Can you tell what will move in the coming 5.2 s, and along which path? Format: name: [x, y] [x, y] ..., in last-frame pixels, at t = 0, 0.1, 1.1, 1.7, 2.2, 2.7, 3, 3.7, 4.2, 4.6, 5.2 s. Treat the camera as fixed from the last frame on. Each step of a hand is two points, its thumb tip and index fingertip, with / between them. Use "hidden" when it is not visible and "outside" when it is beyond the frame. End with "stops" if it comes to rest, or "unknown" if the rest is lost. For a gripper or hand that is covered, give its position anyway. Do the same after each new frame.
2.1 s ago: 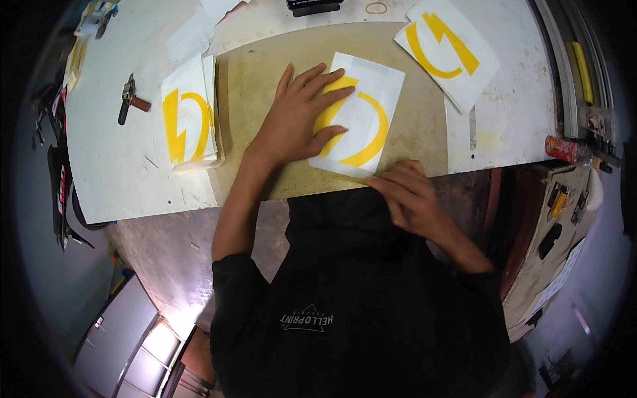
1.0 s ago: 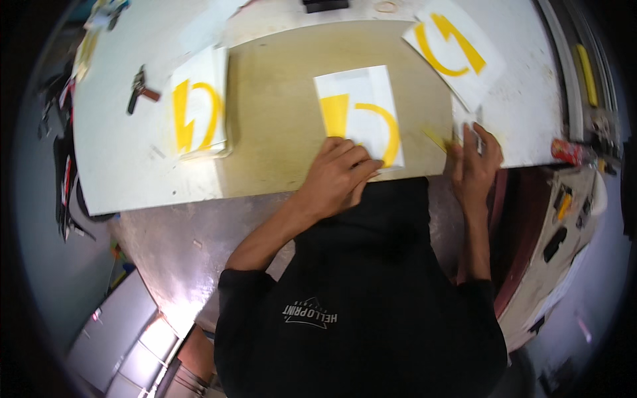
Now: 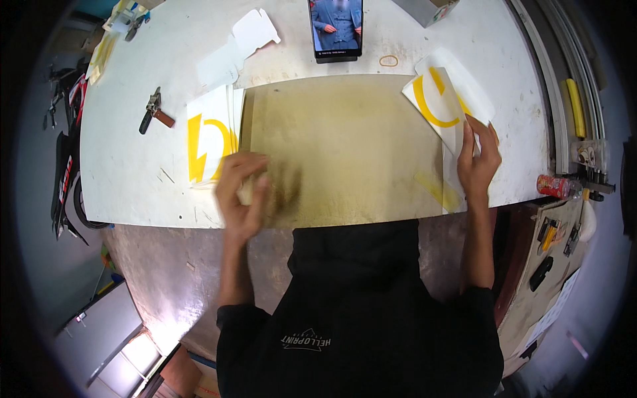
white paper bag with yellow logo: [441, 103] [419, 115] [364, 174] [360, 179] [359, 162] [355, 139] [356, 137] [352, 149] stops
left hand: [264, 177]/[263, 156] [305, 160]/[314, 140] [310, 158]/[323, 159] [305, 177]/[303, 160] [310, 152]/[322, 132] [324, 173]/[298, 139] [340, 185]/[349, 167] [342, 206]/[343, 180] [319, 212]/[316, 181] [321, 211]/[317, 180] [309, 214]/[301, 186]
right hand: [457, 134]/[456, 126] [429, 170]/[425, 163] [414, 185]/[418, 182] [407, 168]/[394, 163] [401, 194]/[391, 151] [391, 164]/[395, 154] [392, 160]/[400, 146] [372, 202]/[374, 188] [376, 209]/[378, 192] [367, 209]/[372, 194] [350, 212]/[353, 191]

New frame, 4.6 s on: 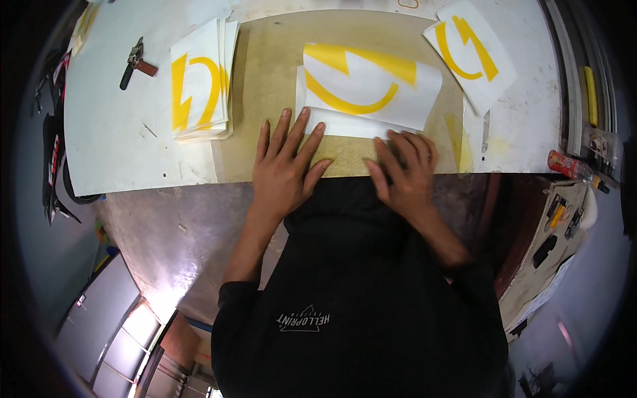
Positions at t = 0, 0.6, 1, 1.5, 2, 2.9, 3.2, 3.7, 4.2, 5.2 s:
white paper bag with yellow logo: [364, 91] [364, 93] [372, 90] [371, 85] [371, 84] [361, 102] [356, 103] [354, 99] [355, 109] [355, 115]
left hand: [325, 161]/[322, 124] [311, 164]/[302, 131] [352, 159]/[348, 130] [351, 152]/[351, 133] [340, 137]/[348, 119] [330, 159]/[312, 60] unknown
right hand: [378, 160]/[385, 144] [358, 163]/[364, 139] [368, 165]/[370, 141] [343, 110]/[335, 79] [350, 101]/[347, 65] [331, 97]/[326, 62] [387, 93]/[393, 60] [406, 171]/[414, 140] [394, 141]/[381, 127] [383, 165]/[383, 147]

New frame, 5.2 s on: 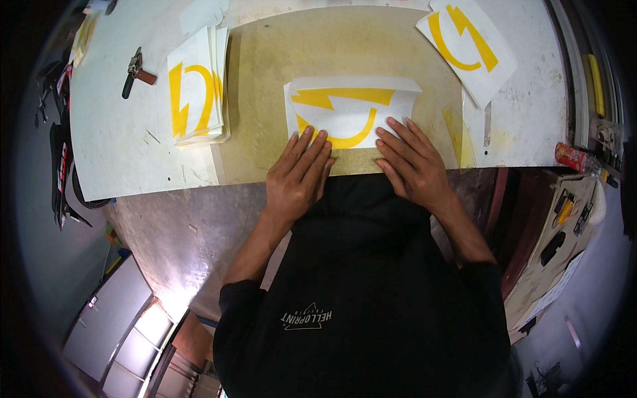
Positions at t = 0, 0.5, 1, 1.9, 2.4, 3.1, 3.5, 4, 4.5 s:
translucent yellow plastic scraper: [458, 136] [458, 136] [458, 136] [458, 136] [458, 136] [458, 136] [458, 136] [376, 98] [363, 128]
left hand: [328, 160]/[328, 144] [326, 158]/[327, 143] [327, 156]/[327, 142] [304, 148]/[306, 135] [325, 164]/[341, 138] [343, 140]/[324, 91] [342, 137]/[319, 84] [345, 137]/[316, 82] [347, 141]/[317, 85]
right hand: [382, 163]/[380, 145] [381, 163]/[380, 146] [380, 157]/[378, 142] [378, 146]/[375, 132] [388, 134]/[386, 116] [339, 121]/[344, 92] [410, 124]/[428, 96] [392, 118]/[396, 96] [382, 155]/[387, 137]

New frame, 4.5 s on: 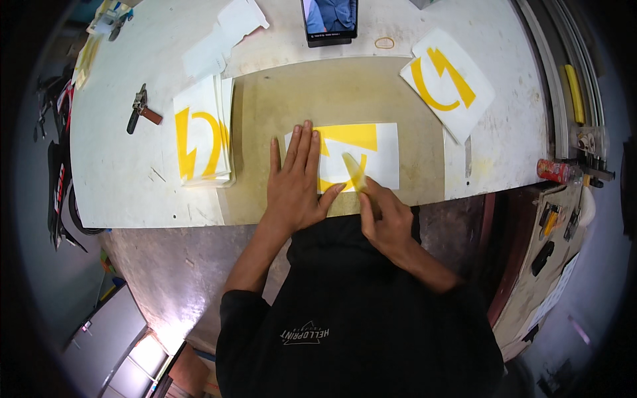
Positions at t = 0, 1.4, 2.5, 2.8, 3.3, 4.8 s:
white paper bag with yellow logo: [343, 158] [361, 150] [355, 165] [314, 135] [202, 131] [200, 133]
white paper bag with yellow logo: [447, 85] [447, 85] [447, 85] [447, 85] [447, 85] [352, 163]
translucent yellow plastic scraper: [354, 171] [351, 229] [413, 186] [426, 159] [430, 171] [430, 171]
left hand: [341, 183]/[312, 133] [347, 157]/[352, 121] [356, 217]/[358, 174] [287, 161]/[284, 151] [203, 182]/[205, 171] [294, 157]/[305, 150]
right hand: [373, 194]/[376, 178] [387, 235]/[371, 218] [430, 192]/[433, 174] [436, 168]/[446, 151] [445, 153]/[456, 138] [411, 159]/[405, 156]

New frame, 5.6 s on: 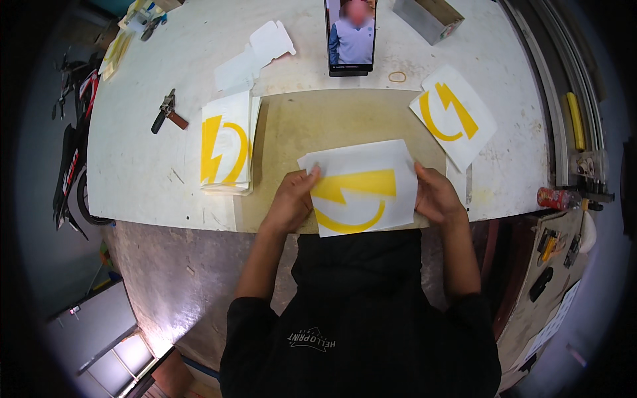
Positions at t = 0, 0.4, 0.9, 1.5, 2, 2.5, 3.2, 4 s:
white paper bag with yellow logo: [360, 187] [359, 162] [355, 155] [355, 163] [354, 168] [355, 165] [367, 158] [369, 162]
left hand: [314, 167]/[335, 169] [338, 198]/[321, 151] [346, 200]/[356, 185] [345, 217]/[350, 196] [322, 227]/[317, 204] [323, 226]/[314, 205] [350, 223]/[345, 201] [338, 208]/[330, 134]
right hand: [413, 169]/[390, 167] [395, 189]/[393, 174] [396, 179]/[404, 162] [378, 212]/[378, 200] [382, 219]/[385, 206] [338, 231]/[338, 209] [341, 174]/[334, 149] [337, 169]/[337, 125]

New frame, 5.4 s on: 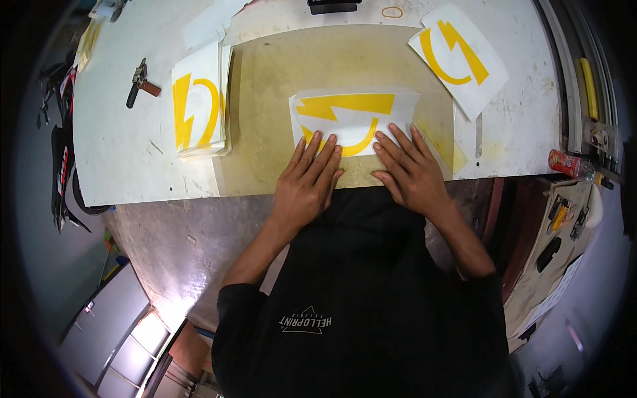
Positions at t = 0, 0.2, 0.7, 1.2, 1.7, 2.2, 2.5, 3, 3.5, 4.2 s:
white paper bag with yellow logo: [351, 123] [351, 123] [351, 124] [352, 122] [350, 121] [352, 120] [353, 122] [355, 117] [351, 120] [362, 131]
translucent yellow plastic scraper: [441, 144] [441, 144] [441, 144] [441, 144] [441, 144] [441, 144] [403, 127] [332, 101] [406, 128] [318, 158]
left hand: [336, 172]/[339, 148] [336, 171]/[338, 147] [321, 179]/[320, 152] [335, 178]/[328, 147] [356, 167]/[351, 143] [346, 150]/[323, 99] [345, 145]/[322, 95] [346, 146]/[319, 95] [346, 148]/[317, 97] [339, 96]/[360, 88]
right hand: [377, 175]/[375, 146] [376, 174]/[375, 146] [376, 174]/[378, 145] [393, 173]/[398, 145] [355, 104]/[350, 91] [341, 134]/[345, 98] [407, 132]/[419, 105] [355, 127]/[353, 107] [401, 156]/[406, 140] [356, 166]/[342, 151]

